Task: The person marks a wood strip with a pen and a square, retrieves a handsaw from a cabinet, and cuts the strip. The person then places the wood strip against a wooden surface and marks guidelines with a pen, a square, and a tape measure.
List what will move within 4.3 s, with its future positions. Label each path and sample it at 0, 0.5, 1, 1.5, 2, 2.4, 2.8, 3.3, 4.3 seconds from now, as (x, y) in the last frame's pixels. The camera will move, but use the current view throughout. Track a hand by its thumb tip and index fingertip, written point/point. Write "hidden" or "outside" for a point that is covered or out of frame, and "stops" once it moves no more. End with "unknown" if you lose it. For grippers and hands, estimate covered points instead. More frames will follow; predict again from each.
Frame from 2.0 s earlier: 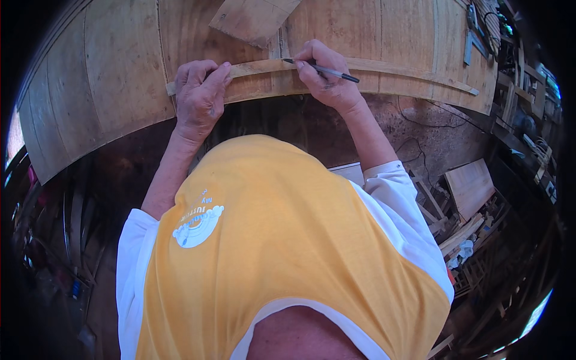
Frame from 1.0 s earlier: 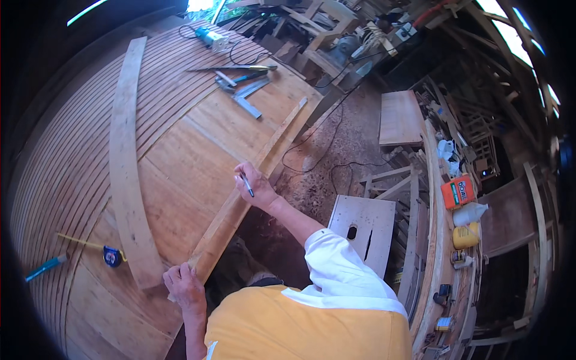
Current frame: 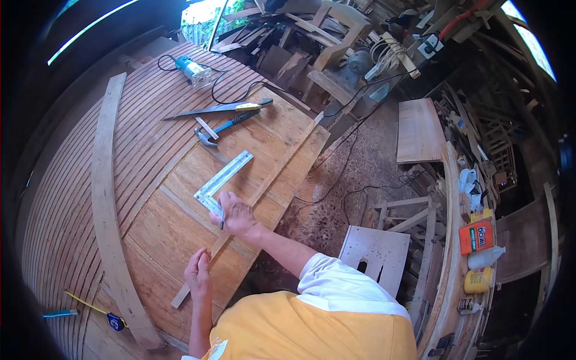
thin wood strip: (252, 202) (252, 202) (252, 202) (245, 211) (243, 212) stops
ballpoint pen: (222, 219) (235, 244) (236, 262) (233, 239) (234, 232) stops
metal try square: (216, 183) (187, 246) (202, 246) (212, 256) (222, 264) stops
left hand: (205, 255)/(204, 249) (172, 257)/(179, 258) (193, 254)/(186, 241) (192, 260)/(183, 245) (200, 262)/(193, 249) stops
right hand: (214, 213)/(223, 200) (219, 253)/(221, 230) (225, 263)/(227, 248) (223, 242)/(226, 228) (224, 228)/(226, 221) stops

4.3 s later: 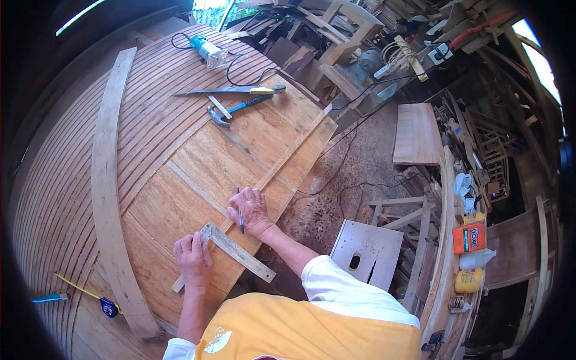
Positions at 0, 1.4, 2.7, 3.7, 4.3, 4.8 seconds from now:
thin wood strip: (249, 194) (251, 193) (236, 214) stops
ballpoint pen: (240, 212) (241, 211) (252, 203) (241, 236) stops
left hand: (204, 245)/(197, 234) (204, 245)/(196, 234) (198, 250)/(194, 237) (194, 257)/(205, 236) stops
right hand: (231, 211)/(233, 203) (232, 211)/(233, 201) (237, 198)/(237, 193) (225, 237)/(226, 234) stops

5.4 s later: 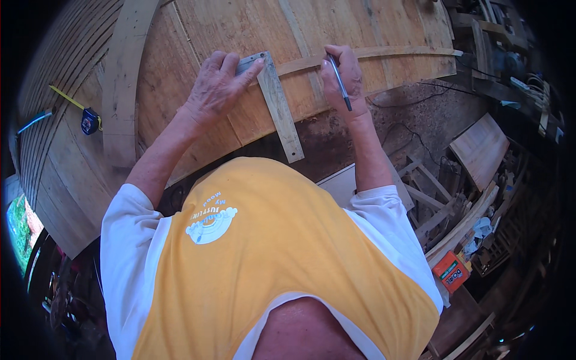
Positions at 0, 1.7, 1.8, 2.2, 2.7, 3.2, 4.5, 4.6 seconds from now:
thin wood strip: (319, 59) (340, 73) (340, 74) (342, 71) (347, 72) (343, 71) (351, 73) (349, 72)
ballpoint pen: (339, 81) (378, 83) (379, 83) (374, 83) (369, 86) (381, 72) (370, 79) (370, 80)
metal try square: (272, 88) (145, 46) stops
left hand: (232, 80)/(262, 60) (297, 93)/(297, 88) (297, 93)/(297, 88) (296, 94)/(296, 89) (288, 97)/(290, 84) (295, 93)/(296, 87) (291, 98)/(291, 87) (289, 98)/(290, 86)
right hand: (321, 63)/(324, 51) (357, 68)/(366, 57) (357, 68)/(365, 57) (354, 69)/(361, 58) (349, 73)/(358, 63) (361, 57)/(370, 46) unknown

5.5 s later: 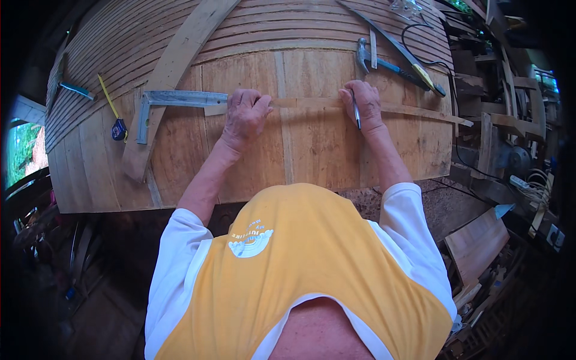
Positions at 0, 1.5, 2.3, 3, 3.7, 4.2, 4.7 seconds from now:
thin wood strip: (335, 103) (332, 62) (337, 64) (327, 65) (331, 67) stops
ballpoint pen: (356, 110) (367, 77) (329, 76) (335, 76) (329, 75) stops
left hand: (269, 110)/(269, 100) (275, 70)/(270, 69) (262, 75)/(256, 68) (260, 79)/(255, 69) (247, 85)/(246, 67) stops
right hand: (340, 91)/(348, 87) (347, 53)/(354, 55) (321, 59)/(330, 57) (326, 58)/(335, 56) stops

